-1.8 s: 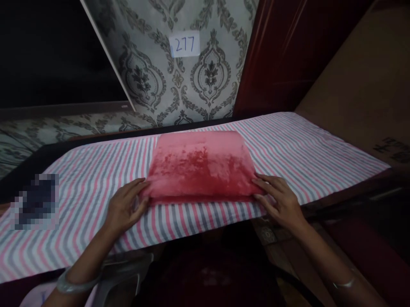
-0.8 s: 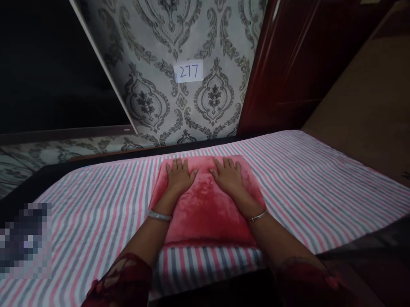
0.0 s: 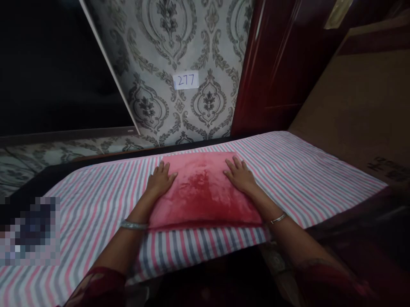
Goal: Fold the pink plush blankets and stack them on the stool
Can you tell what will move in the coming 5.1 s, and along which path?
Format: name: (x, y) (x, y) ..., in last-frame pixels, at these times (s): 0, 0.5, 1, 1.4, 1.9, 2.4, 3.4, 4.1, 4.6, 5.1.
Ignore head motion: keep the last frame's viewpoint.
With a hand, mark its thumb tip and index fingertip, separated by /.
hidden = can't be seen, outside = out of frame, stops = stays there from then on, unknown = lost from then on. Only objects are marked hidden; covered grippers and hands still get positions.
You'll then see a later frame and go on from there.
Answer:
pink plush blanket: (202, 188) (202, 188) (202, 188) (202, 188) (202, 188) (202, 188) (203, 189) (179, 146) (188, 190) (188, 191)
left hand: (175, 172)/(167, 164) (173, 174)/(167, 166) (200, 206)/(196, 187) (201, 207)/(196, 190) (182, 203)/(175, 187) (177, 207)/(170, 192) (152, 219)/(159, 201) (85, 120)/(90, 117) (136, 236)/(146, 221) (153, 182)/(153, 168)
right hand: (223, 170)/(225, 160) (226, 172)/(227, 161) (209, 200)/(206, 185) (209, 201)/(206, 187) (226, 204)/(224, 187) (231, 209)/(228, 192) (251, 212)/(240, 193) (250, 108)/(242, 87) (238, 201)/(224, 195) (217, 169)/(212, 155)

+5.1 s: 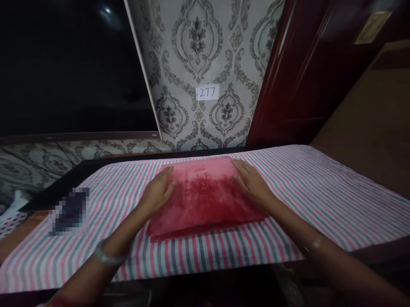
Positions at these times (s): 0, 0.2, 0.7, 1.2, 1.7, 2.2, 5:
left hand: (173, 181)/(173, 169) (194, 166)/(187, 156) (195, 174)/(187, 166) (198, 179)/(190, 167) (204, 207)/(200, 189) (182, 211)/(178, 195) unknown
right hand: (234, 176)/(229, 162) (211, 161)/(211, 153) unknown

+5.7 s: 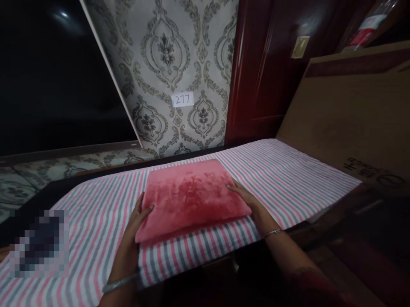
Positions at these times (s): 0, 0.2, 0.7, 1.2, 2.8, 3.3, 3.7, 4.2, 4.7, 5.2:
pink plush blanket: (190, 199) (189, 196) (188, 191) (189, 195) (192, 207) (191, 209) (190, 203) stops
left hand: (154, 202)/(144, 192) (153, 202)/(144, 191) (148, 198)/(139, 188) (144, 210)/(138, 203) (154, 171)/(153, 172) (154, 173)/(152, 174) (153, 172)/(149, 177) (184, 199)/(182, 188) (191, 217)/(192, 196) (189, 215)/(191, 195)
right hand: (226, 186)/(221, 176) (226, 185)/(221, 174) (222, 177)/(222, 162) (233, 187)/(230, 179) (217, 160)/(219, 168) (211, 164)/(213, 163) unknown

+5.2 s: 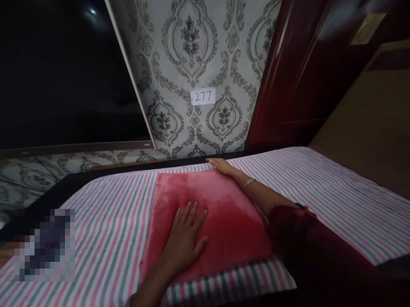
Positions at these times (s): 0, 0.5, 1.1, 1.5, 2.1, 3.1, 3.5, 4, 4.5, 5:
left hand: (202, 235)/(207, 211) (237, 252)/(241, 223) (236, 255)/(241, 225) (200, 210)/(211, 195) (189, 186)/(193, 177) (214, 237)/(216, 212) (218, 250)/(224, 223) (217, 247)/(224, 222) (245, 258)/(250, 228) (246, 260)/(254, 234)
right hand: (208, 161)/(204, 162) (216, 195)/(208, 183) (220, 170)/(217, 163) (188, 225)/(176, 215) (182, 242)/(167, 224) (205, 195)/(194, 189) (201, 182)/(197, 173) (209, 162)/(206, 160) (222, 200)/(213, 187) (221, 173)/(218, 168)

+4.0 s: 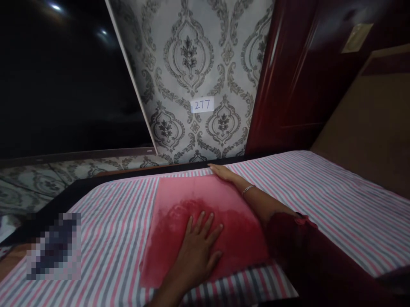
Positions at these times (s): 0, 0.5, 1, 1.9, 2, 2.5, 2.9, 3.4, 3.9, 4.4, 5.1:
left hand: (216, 251)/(223, 226) (244, 262)/(249, 231) (245, 265)/(253, 237) (204, 255)/(204, 229) (204, 255)/(204, 228) (184, 255)/(187, 233) (181, 254)/(181, 233) (181, 252)/(181, 231) (193, 224)/(201, 208) (208, 190)/(211, 180) (238, 199)/(246, 190)
right hand: (209, 167)/(206, 164) (222, 204)/(212, 191) (221, 177)/(219, 172) (195, 187)/(191, 179) (196, 183)/(194, 178) (174, 213)/(163, 202) (170, 193)/(166, 186) (173, 182)/(171, 176) (198, 248)/(185, 229) (197, 249)/(186, 229) (215, 247)/(204, 220)

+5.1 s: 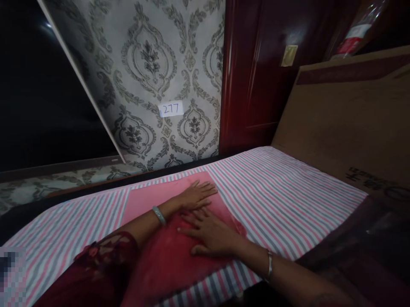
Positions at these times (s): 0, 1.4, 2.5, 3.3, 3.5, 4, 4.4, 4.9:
left hand: (211, 200)/(218, 190) (187, 217)/(197, 203) (159, 218)/(166, 202) (152, 204)/(154, 195) (191, 254)/(197, 232) (211, 279)/(219, 244) (214, 280)/(219, 244) (191, 277)/(195, 244)
right hand: (188, 255)/(177, 228) (168, 284)/(153, 255) outside/(116, 283) (149, 263)/(138, 253) (189, 216)/(178, 214) (187, 193)/(182, 183) (189, 178)/(188, 173) (167, 217)/(156, 206)

